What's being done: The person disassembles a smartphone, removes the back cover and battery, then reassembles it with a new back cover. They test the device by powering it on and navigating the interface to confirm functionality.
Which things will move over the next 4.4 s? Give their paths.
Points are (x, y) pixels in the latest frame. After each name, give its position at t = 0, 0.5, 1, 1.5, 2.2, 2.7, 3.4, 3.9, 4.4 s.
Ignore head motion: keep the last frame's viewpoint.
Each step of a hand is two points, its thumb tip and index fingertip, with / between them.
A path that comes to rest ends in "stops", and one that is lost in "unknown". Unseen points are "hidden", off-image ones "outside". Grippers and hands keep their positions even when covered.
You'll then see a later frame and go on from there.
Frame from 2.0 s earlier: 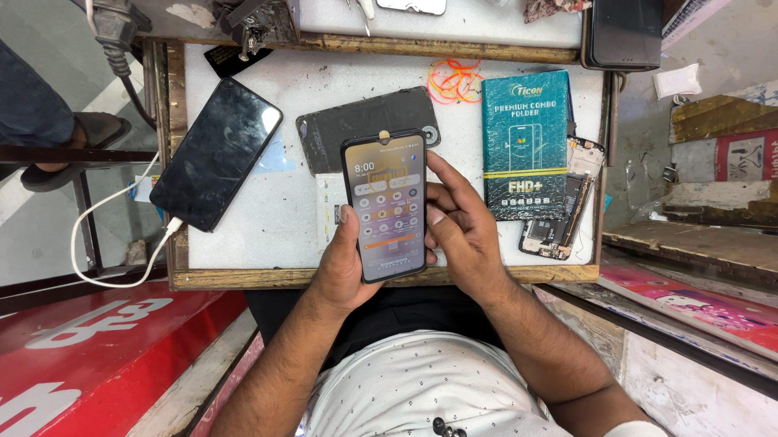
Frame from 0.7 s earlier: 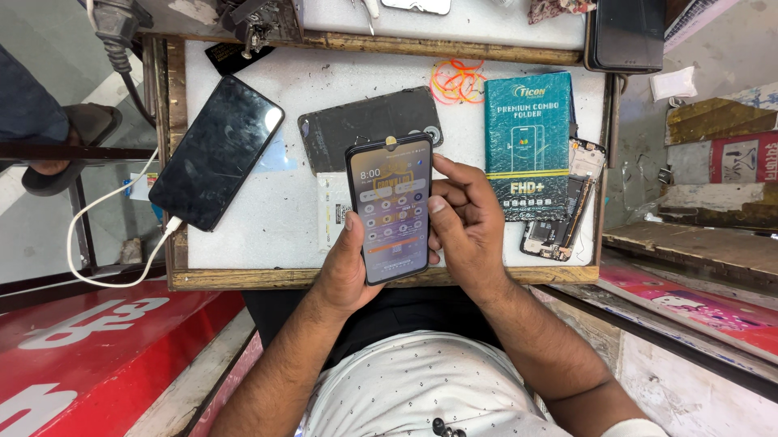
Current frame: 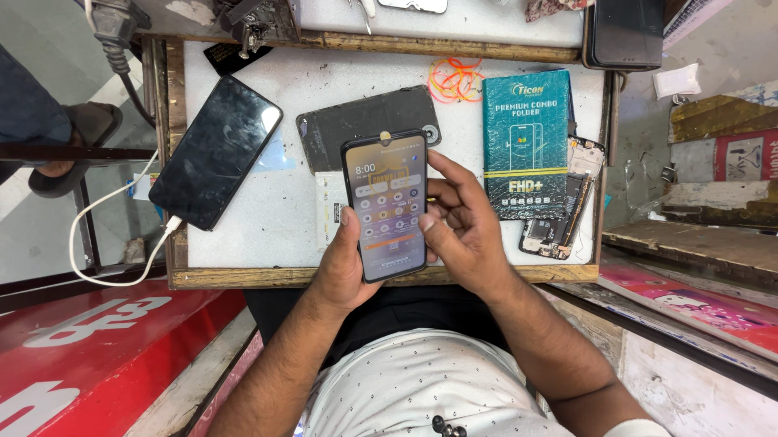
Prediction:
black smartphone with gold-printed screen film: (387, 206) (389, 207) (390, 207) (392, 208) (418, 191) (456, 165) (415, 199) stops
left hand: (342, 210)/(415, 197) (341, 209)/(422, 197) (342, 209)/(421, 197) (345, 207)/(419, 193) (358, 224)/(413, 187) (401, 241)/(401, 206) (355, 213)/(428, 195) stops
right hand: (422, 219)/(433, 153) (418, 256)/(433, 156) (434, 221)/(430, 148) (419, 227)/(432, 146) (430, 202)/(434, 153) (469, 183)/(481, 135) (427, 213)/(429, 170) (416, 232)/(424, 161) (437, 182)/(416, 173)

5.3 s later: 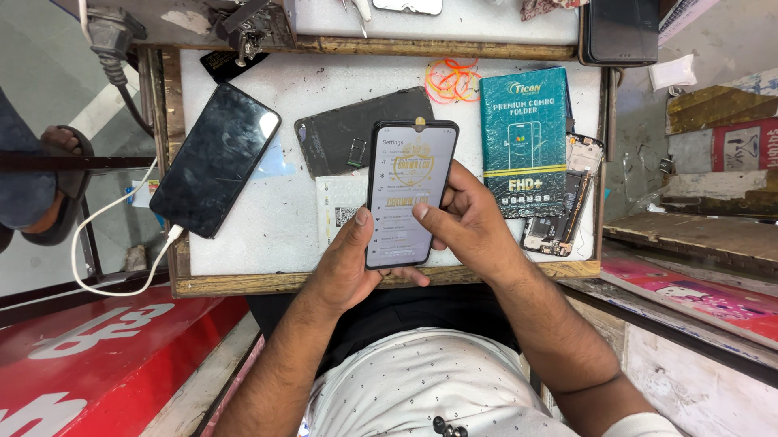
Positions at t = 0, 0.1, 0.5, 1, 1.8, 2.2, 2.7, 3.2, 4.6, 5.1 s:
right hand: (421, 209)/(415, 173) (426, 199)/(414, 169) (451, 196)/(454, 136) (437, 219)/(462, 138) (433, 233)/(458, 141) (437, 223)/(461, 136) (436, 202)/(460, 118) (422, 222)/(461, 114) (428, 216)/(429, 157) (420, 225)/(428, 154)

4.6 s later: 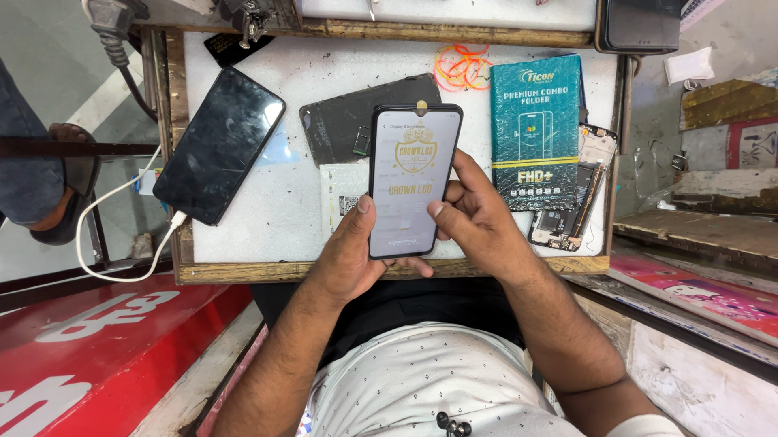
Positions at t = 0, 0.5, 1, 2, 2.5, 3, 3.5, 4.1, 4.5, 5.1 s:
right hand: (433, 207)/(436, 146) (425, 215)/(435, 143) (430, 210)/(440, 141) (457, 200)/(479, 121) (430, 225)/(454, 135) (408, 238)/(455, 138) (432, 230)/(459, 137) (398, 242)/(465, 135) (431, 232)/(457, 138) (433, 231)/(457, 139)

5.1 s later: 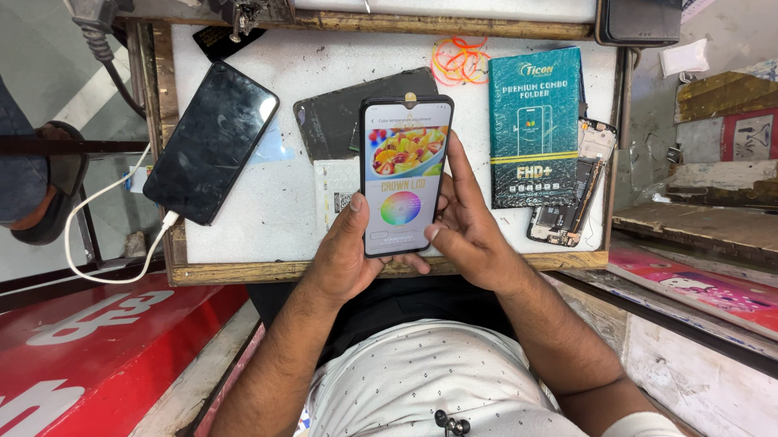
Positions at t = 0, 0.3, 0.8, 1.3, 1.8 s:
right hand: (430, 230)/(454, 136) (431, 232)/(453, 137) (428, 208)/(450, 135) (420, 221)/(430, 149) (426, 232)/(439, 145)

